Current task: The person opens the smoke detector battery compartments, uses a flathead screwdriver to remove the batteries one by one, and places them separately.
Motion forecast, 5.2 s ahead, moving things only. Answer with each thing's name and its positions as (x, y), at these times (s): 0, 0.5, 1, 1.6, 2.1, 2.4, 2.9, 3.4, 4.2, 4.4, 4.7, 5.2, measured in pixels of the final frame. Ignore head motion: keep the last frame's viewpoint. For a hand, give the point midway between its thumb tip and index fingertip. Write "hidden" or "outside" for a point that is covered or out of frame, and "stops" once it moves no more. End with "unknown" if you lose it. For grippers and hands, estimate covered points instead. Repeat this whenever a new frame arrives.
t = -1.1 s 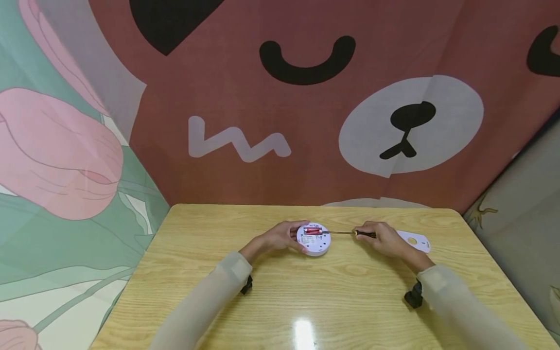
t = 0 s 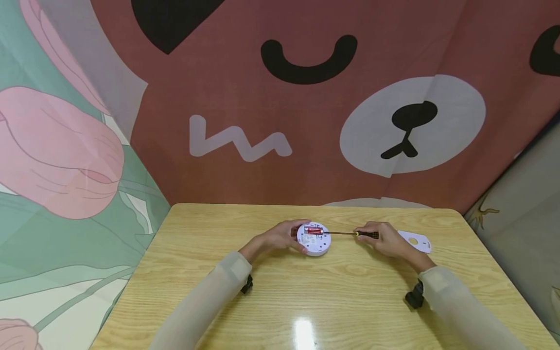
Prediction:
black-handled screwdriver: (357, 233) (360, 231) (366, 227) (371, 219) (372, 213) (370, 210) (364, 208) (360, 207) (351, 216) (349, 216) (347, 218) (343, 220)
red battery: (313, 228) (313, 228) (317, 229) (319, 230) (319, 231) (320, 233) (320, 235) (318, 237) (314, 239) stops
right hand: (358, 234) (361, 233) (368, 228) (372, 220) (375, 215) (373, 213) (366, 210) (364, 208) (356, 217) (354, 219) (352, 220) (349, 219)

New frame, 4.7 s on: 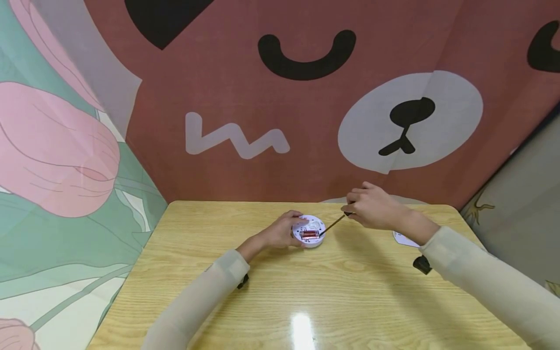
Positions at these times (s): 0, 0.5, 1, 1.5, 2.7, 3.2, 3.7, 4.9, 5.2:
black-handled screwdriver: (345, 215) (341, 216) (334, 218) (329, 219) (346, 220) (352, 227) (352, 233) stops
right hand: (350, 216) (347, 216) (346, 214) (340, 215) (351, 221) (356, 229) (355, 235) stops

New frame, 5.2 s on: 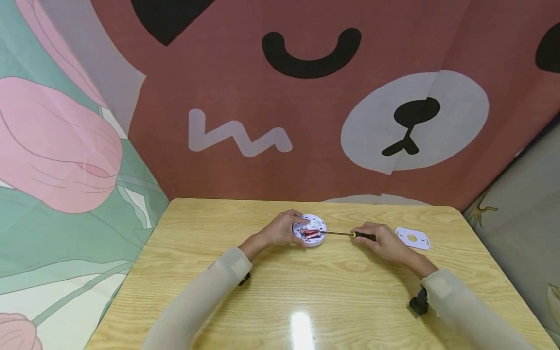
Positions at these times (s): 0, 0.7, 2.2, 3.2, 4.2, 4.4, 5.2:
black-handled screwdriver: (353, 234) (361, 220) (371, 210) stops
right hand: (356, 237) (364, 222) (374, 211) (372, 209) (356, 215) (352, 217) (330, 227)

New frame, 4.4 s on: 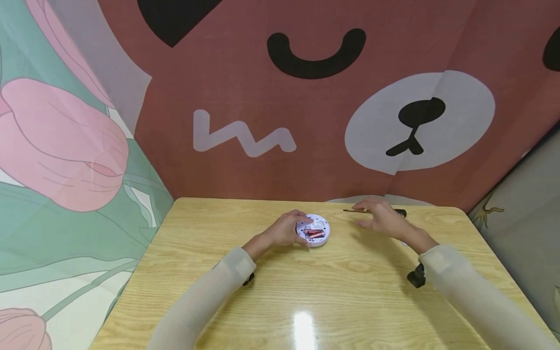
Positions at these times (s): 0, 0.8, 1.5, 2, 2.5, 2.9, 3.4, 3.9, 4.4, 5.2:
red battery: (315, 235) (315, 235) (315, 235) (317, 234) (317, 235) (319, 235) (321, 235) (324, 233) (327, 230) (339, 224)
right hand: (356, 217) (333, 227) (319, 234) (316, 237) (316, 238) (318, 238) (321, 238) (324, 235) (326, 233) (339, 227)

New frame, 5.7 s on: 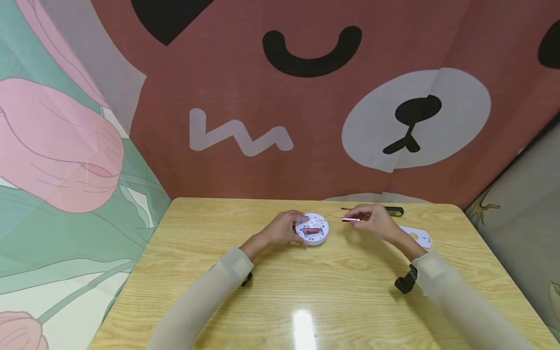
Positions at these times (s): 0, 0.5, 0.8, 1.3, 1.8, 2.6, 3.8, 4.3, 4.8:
red battery: (351, 220) (368, 216) (381, 214) (401, 212) (413, 213) (416, 221) stops
right hand: (351, 221) (368, 218) (380, 215) (401, 214) (411, 215) (415, 224) (415, 220) (406, 208) (387, 207)

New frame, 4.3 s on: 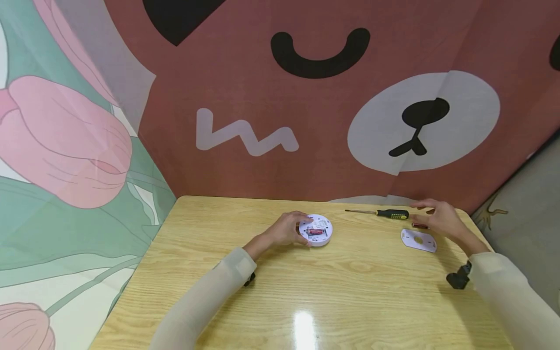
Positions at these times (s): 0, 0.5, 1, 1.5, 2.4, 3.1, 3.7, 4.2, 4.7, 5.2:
right hand: (412, 211) (392, 210) (372, 214) (359, 218) (340, 223) (323, 228) (315, 231) stops

